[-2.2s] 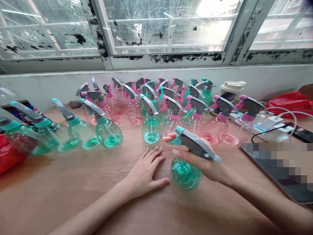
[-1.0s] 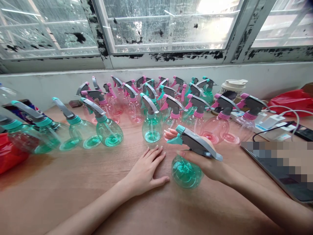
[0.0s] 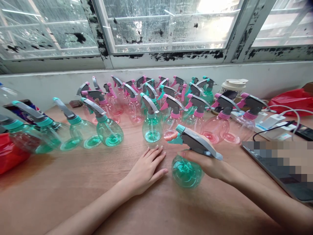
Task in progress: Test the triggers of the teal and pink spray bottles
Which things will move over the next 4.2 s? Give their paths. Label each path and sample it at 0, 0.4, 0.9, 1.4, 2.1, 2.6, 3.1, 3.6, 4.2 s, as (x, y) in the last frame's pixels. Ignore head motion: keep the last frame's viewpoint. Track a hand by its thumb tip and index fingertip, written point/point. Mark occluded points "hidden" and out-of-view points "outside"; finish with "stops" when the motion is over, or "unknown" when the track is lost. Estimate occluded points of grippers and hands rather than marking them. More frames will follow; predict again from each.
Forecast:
teal spray bottle: (190, 160) (190, 160) (190, 160) (190, 160) (190, 161) (184, 159) (131, 139) (129, 129) (129, 124)
left hand: (168, 171)/(168, 154) (168, 171)/(168, 154) (168, 171)/(167, 154) (168, 171)/(167, 155) (166, 170)/(167, 155) (139, 178)/(143, 163) (106, 192)/(113, 175) stops
right hand: (181, 153)/(171, 144) (182, 153)/(168, 136) (179, 153)/(170, 141) (177, 150)/(177, 148) (175, 156)/(178, 140) (184, 178)/(190, 155) (127, 152)/(137, 133) (126, 137)/(134, 121) (145, 132)/(149, 127)

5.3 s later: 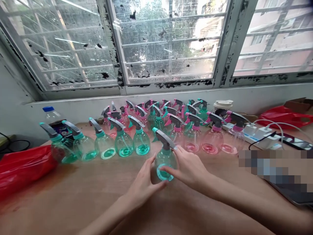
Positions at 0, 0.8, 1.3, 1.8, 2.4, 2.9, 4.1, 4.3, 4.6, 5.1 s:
teal spray bottle: (165, 157) (194, 171) (187, 157) stops
left hand: (166, 181)/(159, 155) (191, 204)/(185, 164) (170, 178)/(168, 160) stops
right hand: (162, 167)/(167, 152) (188, 158)/(180, 147) (181, 147)/(173, 137) (179, 146)/(173, 137) (181, 147)/(174, 136) (182, 147)/(173, 137) (180, 144)/(178, 145) (180, 146)/(174, 138) (182, 147)/(175, 138) (182, 149)/(179, 147)

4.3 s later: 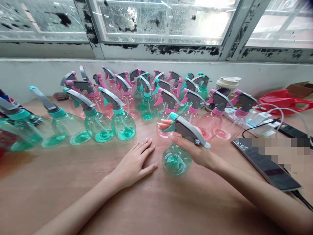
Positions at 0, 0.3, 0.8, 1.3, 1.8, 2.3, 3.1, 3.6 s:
right hand: (170, 136)/(163, 125) (173, 137)/(163, 126) (172, 140)/(168, 138) (170, 137)/(169, 139) (174, 142)/(161, 128) (169, 140)/(169, 139) (173, 142)/(162, 126) (173, 141)/(168, 137)

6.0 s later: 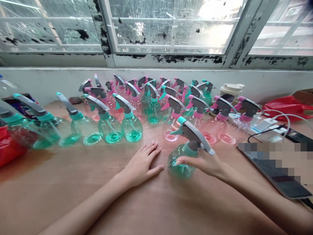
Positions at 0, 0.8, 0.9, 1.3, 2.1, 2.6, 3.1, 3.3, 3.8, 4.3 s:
teal spray bottle: hidden (155, 130) (154, 128) (153, 124) (152, 122) stops
pink spray bottle: (173, 119) (173, 119) (173, 119) (173, 119) (173, 119) (172, 124) (192, 160) (203, 168) (205, 164) (204, 160)
left hand: (163, 168)/(161, 149) (145, 166)/(152, 161) (147, 168)/(154, 161) (149, 171)/(155, 162) (149, 170)/(153, 161) (149, 169)/(154, 162) (152, 171)/(154, 157) (162, 176)/(163, 157) (165, 153)/(174, 148) (167, 147)/(174, 143)

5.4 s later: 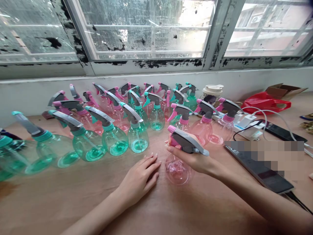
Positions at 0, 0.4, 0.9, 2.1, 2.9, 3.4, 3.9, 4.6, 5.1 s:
right hand: (166, 148)/(167, 146) (174, 151)/(160, 134) (171, 151)/(161, 136) (174, 152)/(161, 134) (171, 143)/(170, 147) (169, 145)/(162, 136) (170, 147)/(163, 133) (169, 145)/(166, 143) (170, 146)/(165, 137)

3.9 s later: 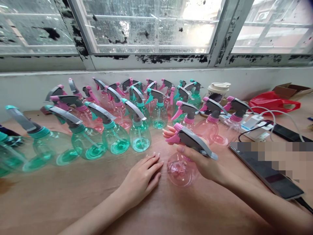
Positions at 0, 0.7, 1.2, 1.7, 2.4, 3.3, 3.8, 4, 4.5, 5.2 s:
pink spray bottle: (184, 159) (184, 158) (185, 158) (187, 158) (187, 159) (188, 164) (185, 167) (177, 150) (161, 134) (162, 130)
left hand: (158, 173)/(165, 163) (158, 171)/(164, 163) (158, 171)/(165, 163) (158, 171)/(164, 163) (158, 171)/(164, 163) (158, 171)/(165, 163) (158, 172)/(164, 165) (156, 172)/(160, 168) (155, 173)/(159, 167) (154, 173)/(159, 164)
right hand: (176, 147)/(168, 132) (174, 145)/(171, 143) (175, 146)/(170, 136) (176, 147)/(169, 135) (176, 148)/(176, 145) (177, 155)/(188, 136) (188, 181)/(194, 156) (176, 164)/(185, 141) (158, 141)/(164, 124) (187, 132)/(193, 137)

